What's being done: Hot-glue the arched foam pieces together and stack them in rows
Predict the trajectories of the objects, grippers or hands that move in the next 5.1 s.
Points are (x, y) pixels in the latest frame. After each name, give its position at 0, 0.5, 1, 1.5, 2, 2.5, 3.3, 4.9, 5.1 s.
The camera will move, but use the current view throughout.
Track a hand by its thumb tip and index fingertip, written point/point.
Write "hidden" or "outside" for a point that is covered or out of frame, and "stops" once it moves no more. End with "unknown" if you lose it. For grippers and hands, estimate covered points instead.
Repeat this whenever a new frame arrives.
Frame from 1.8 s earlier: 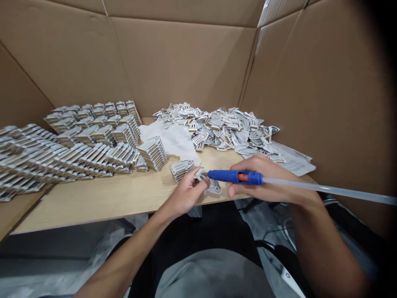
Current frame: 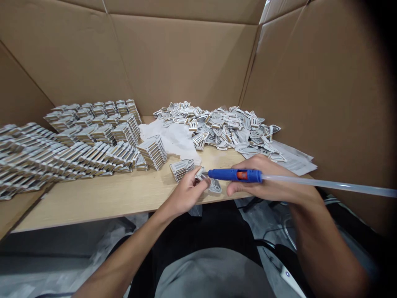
blue hot glue gun: (236, 175) (234, 175) (237, 167) (231, 162) (230, 163) (232, 163) (239, 160) (254, 155) (264, 150)
white arched foam piece: (209, 182) (208, 180) (206, 177) (207, 174) (211, 180) (215, 185) (225, 187) (229, 184) (232, 178)
left hand: (211, 178)/(211, 177) (212, 177)/(211, 177) (211, 174)/(203, 177) (213, 171)/(205, 177) (212, 168)/(205, 178) (206, 166)/(204, 178) (200, 161)/(202, 178) (208, 167)/(218, 166) (213, 173)/(223, 177)
right hand: (223, 190)/(235, 193) (221, 189)/(234, 193) (217, 181)/(231, 179) (216, 179)/(223, 178) (221, 182)/(227, 178) (227, 181)/(229, 177) (233, 181)/(223, 171) (239, 176)/(244, 171) (242, 169)/(250, 166)

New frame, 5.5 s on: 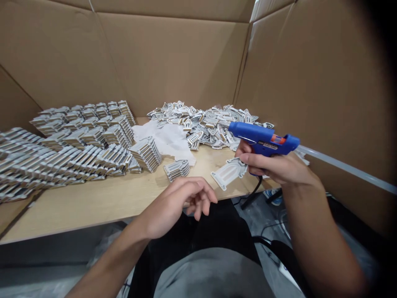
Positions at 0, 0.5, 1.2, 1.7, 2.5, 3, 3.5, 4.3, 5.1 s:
blue hot glue gun: (263, 140) (254, 142) (265, 138) (267, 136) (265, 137) (263, 138) (262, 143) (249, 143) (233, 144)
white arched foam piece: (229, 173) (227, 171) (228, 172) (228, 167) (221, 166) (220, 165) (220, 175) (211, 169) (177, 161)
left hand: (206, 181)/(218, 203) (158, 146)/(215, 160) (215, 184)/(220, 174) (218, 191)/(221, 198) (226, 183)/(225, 198) (214, 174)/(220, 190) (195, 157)/(200, 169) (204, 178)/(196, 159) (176, 164)/(173, 160)
right hand: (237, 157)/(247, 155) (231, 159)/(241, 157) (236, 155)/(248, 155) (236, 150)/(249, 150) (234, 152)/(246, 155) (231, 153)/(245, 155) (231, 159)/(244, 158) (222, 155)/(232, 159) (210, 154)/(219, 162)

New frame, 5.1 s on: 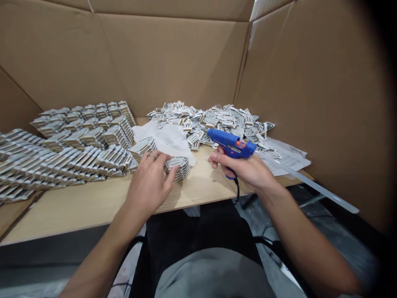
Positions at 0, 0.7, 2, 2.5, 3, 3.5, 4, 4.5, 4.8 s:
blue hot glue gun: (232, 145) (234, 145) (224, 152) (245, 138) (258, 140) (267, 130) (227, 179) (244, 154) (227, 161)
white arched foam piece: hidden hidden hidden hidden (242, 148) (242, 146) (204, 185) (200, 175) (201, 175)
left hand: (175, 165)/(172, 160) (174, 169)/(171, 163) (211, 191)/(199, 209) (214, 184)/(199, 197) (212, 182)/(200, 198) (213, 181)/(213, 197) (201, 170)/(204, 189) (209, 177)/(206, 182) (211, 177)/(208, 181)
right hand: (209, 154)/(218, 163) (211, 154)/(219, 164) (221, 161)/(224, 160) (240, 151)/(238, 151) (253, 148)/(251, 149) (246, 137)/(248, 138) (208, 195)/(207, 190) (219, 171)/(220, 169) (213, 169)/(212, 168)

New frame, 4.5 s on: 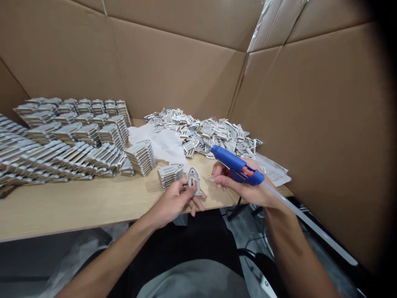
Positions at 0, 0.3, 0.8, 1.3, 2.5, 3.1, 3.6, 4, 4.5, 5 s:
blue hot glue gun: (238, 166) (221, 171) (215, 172) (208, 175) (217, 176) (220, 169) (206, 178) (203, 181) (216, 169) (226, 183)
left hand: (203, 185)/(199, 189) (205, 186)/(201, 189) (205, 189)/(205, 191) (203, 191)/(204, 193) (208, 192)/(196, 185) (205, 195)/(203, 191) (205, 189)/(203, 190) (204, 190)/(203, 187) (204, 186)/(201, 186) (197, 183)/(197, 183)
right hand: (213, 180)/(214, 178) (208, 177)/(206, 176) (216, 185)/(212, 181) (205, 186)/(211, 184) (209, 189)/(213, 184) (209, 180)/(215, 175) (209, 189)/(211, 184) (208, 191)/(209, 186) (204, 176)/(211, 175) (215, 197)/(229, 197)

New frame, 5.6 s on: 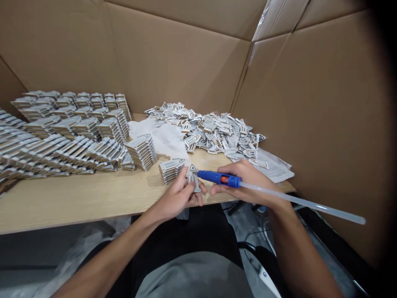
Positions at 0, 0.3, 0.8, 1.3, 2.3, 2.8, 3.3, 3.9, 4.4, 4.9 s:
blue hot glue gun: (220, 179) (216, 181) (217, 183) (210, 195) (235, 178) (227, 179) (222, 186) (224, 184) (233, 167) (252, 164)
white arched foam piece: (193, 179) (192, 178) (193, 179) (193, 177) (198, 189) (198, 189) (198, 189) (198, 188) (202, 181) (214, 182)
left hand: (201, 182)/(200, 173) (199, 183)/(196, 170) (197, 181)/(197, 172) (201, 183)/(198, 168) (203, 180)/(200, 183) (203, 180)/(197, 185) (204, 179)/(199, 182) (206, 178)/(200, 183) (213, 179)/(201, 180) (203, 188)/(197, 162)
right hand: (208, 194)/(224, 191) (203, 192)/(219, 192) (205, 192)/(223, 195) (220, 201)/(217, 203) (221, 193)/(244, 191) (213, 192)/(239, 191) (208, 196)/(230, 196) (214, 188)/(229, 191) (213, 180)/(222, 182) (226, 176)/(239, 182)

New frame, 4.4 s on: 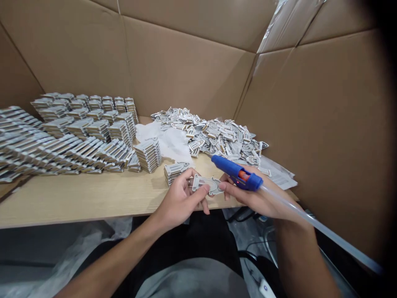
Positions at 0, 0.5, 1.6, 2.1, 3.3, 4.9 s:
blue hot glue gun: (238, 173) (257, 171) (248, 165) (246, 166) (241, 166) hidden
white arched foam piece: (207, 185) (216, 187) (177, 162) (177, 164) (175, 165) (190, 223)
left hand: (218, 183)/(206, 184) (210, 192)/(203, 167) (172, 166)/(171, 164) (173, 168)/(173, 167) (171, 172)/(169, 164) unknown
right hand: (218, 185)/(227, 187) (231, 181)/(243, 188) (226, 173)/(232, 175) stops

